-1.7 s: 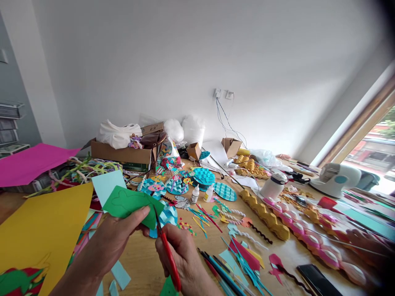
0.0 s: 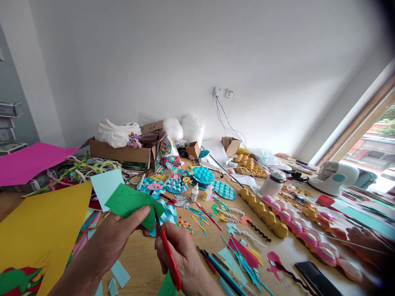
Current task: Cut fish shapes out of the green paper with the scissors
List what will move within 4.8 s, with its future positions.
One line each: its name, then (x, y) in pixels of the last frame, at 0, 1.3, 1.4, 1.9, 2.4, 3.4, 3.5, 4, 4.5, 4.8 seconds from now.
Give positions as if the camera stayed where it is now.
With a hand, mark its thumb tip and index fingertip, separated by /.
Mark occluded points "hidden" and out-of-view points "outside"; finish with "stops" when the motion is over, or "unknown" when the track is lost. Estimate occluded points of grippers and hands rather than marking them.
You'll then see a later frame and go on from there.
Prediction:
green paper with fish outlines: (133, 203) (134, 203) (134, 203) (134, 204) (134, 204) (140, 208) (140, 208) (140, 209) stops
left hand: (151, 205)/(146, 220) (152, 205)/(147, 212) (151, 206)/(146, 213) (150, 203)/(145, 210) (150, 205)/(141, 210) (156, 205)/(150, 215) (156, 204)/(151, 214) (157, 206)/(150, 213) (155, 203)/(151, 211) (154, 204)/(149, 209)
right hand: (151, 238)/(161, 254) (152, 239)/(162, 255) (153, 239)/(162, 254) (153, 238)/(161, 252) (153, 237)/(163, 251) (156, 230)/(155, 249) (157, 230)/(155, 250) (151, 231)/(155, 252) (151, 230)/(155, 251) (155, 229)/(156, 250)

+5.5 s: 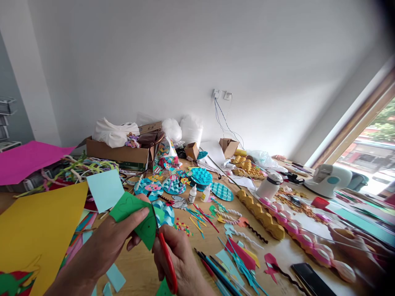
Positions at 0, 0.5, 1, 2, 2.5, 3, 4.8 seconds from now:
green paper with fish outlines: (135, 212) (130, 214) (131, 215) (129, 216) (121, 208) (106, 207) (167, 229)
red-handled scissors: (164, 246) (161, 247) (162, 247) (160, 247) (161, 245) outside (187, 231)
left hand: (152, 207)/(148, 210) (145, 210)/(146, 206) (145, 212)/(146, 210) (143, 211)/(143, 208) (139, 204)/(133, 208) (126, 204)/(115, 214) unknown
right hand: (147, 233)/(154, 254) (149, 240)/(159, 257) (151, 246)/(159, 259) (147, 243)/(157, 260) (156, 237)/(157, 266) outside (166, 250)/(174, 229)

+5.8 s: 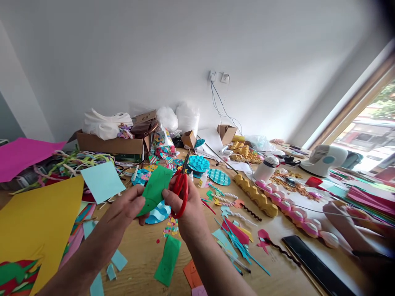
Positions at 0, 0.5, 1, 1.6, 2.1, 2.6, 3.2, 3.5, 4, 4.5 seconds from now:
green paper with fish outlines: (155, 189) (152, 188) (148, 185) (135, 201) (139, 203) (128, 198) stops
red-handled scissors: (181, 186) (181, 189) (180, 187) (171, 191) (169, 202) (159, 231) stops
left hand: (149, 194)/(150, 204) (148, 190)/(144, 202) (146, 188)/(145, 193) (154, 199)/(154, 203) (154, 203)/(152, 207) (149, 197)/(144, 191) (150, 197)/(146, 194) stops
right hand: (162, 192)/(171, 186) (162, 193)/(171, 189) (161, 189)/(169, 186) (147, 202)/(161, 195) (146, 211)/(160, 202) (144, 223)/(152, 238) (144, 220)/(150, 236) (145, 220)/(151, 237) (147, 220)/(153, 237) (147, 220)/(154, 238)

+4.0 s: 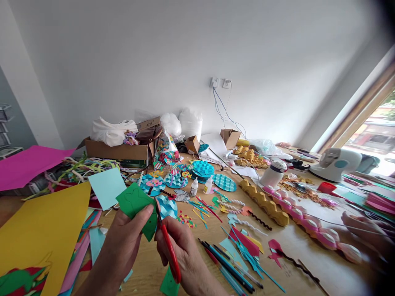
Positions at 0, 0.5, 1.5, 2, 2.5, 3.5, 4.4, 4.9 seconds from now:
green paper with fish outlines: (137, 206) (137, 207) (137, 207) (139, 208) (159, 199) (139, 183) (143, 184) (144, 185)
red-handled scissors: (165, 238) (165, 239) (166, 239) (183, 219) (186, 184) (161, 235) stops
left hand: (159, 205)/(154, 202) (159, 207)/(152, 203) (158, 207)/(152, 205) (159, 208)/(154, 221) (153, 205)/(157, 205) (149, 191)/(148, 189) (149, 191)/(147, 194) (150, 193)/(149, 195)
right hand: (153, 229)/(159, 246) (153, 228)/(160, 248) (154, 230)/(163, 249) (168, 209)/(174, 221) (169, 194)/(177, 185) (147, 220)/(155, 243) (151, 219)/(152, 242) (153, 218)/(153, 241)

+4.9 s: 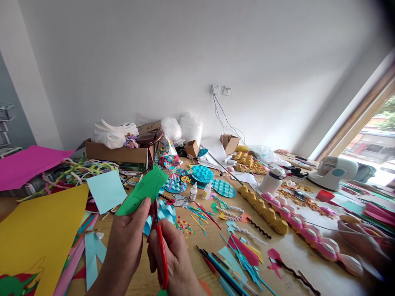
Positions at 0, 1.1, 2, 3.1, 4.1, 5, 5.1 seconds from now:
green paper with fish outlines: (144, 189) (152, 194) (156, 195) (151, 194) stops
red-handled scissors: (159, 240) (168, 245) (170, 248) stops
left hand: (150, 197)/(149, 199) (149, 197)/(145, 212) (153, 201)/(156, 211) (152, 202)/(148, 211) (152, 205)/(149, 216) (155, 206)/(151, 215) (154, 206)/(152, 213)
right hand: (153, 224)/(152, 248) (156, 234)/(166, 257) (156, 237)/(167, 259) (160, 233)/(165, 256) (155, 237)/(166, 259) stops

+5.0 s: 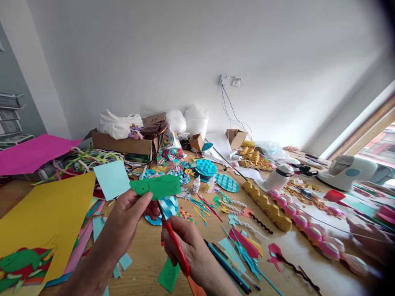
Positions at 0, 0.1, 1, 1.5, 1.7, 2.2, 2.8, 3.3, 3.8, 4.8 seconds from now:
green paper with fish outlines: (156, 187) (156, 187) (156, 193) (157, 195) (157, 195) (158, 195) (155, 186) (153, 194) (149, 195) (154, 200)
left hand: (158, 196)/(154, 204) (157, 195)/(155, 202) (156, 197)/(155, 207) (155, 199)/(152, 210) (154, 199)/(153, 210) (153, 196)/(152, 201) (156, 195)/(152, 194) (162, 197)/(163, 196) (163, 195)/(159, 191) (167, 201)/(164, 205)
right hand: (159, 226)/(167, 246) (160, 226)/(168, 246) (159, 233)/(170, 249) (158, 236)/(168, 249) (158, 236)/(169, 250) (163, 233)/(173, 245) (161, 223)/(172, 238) (163, 222)/(167, 236) (162, 220)/(170, 238) (165, 219)/(167, 237)

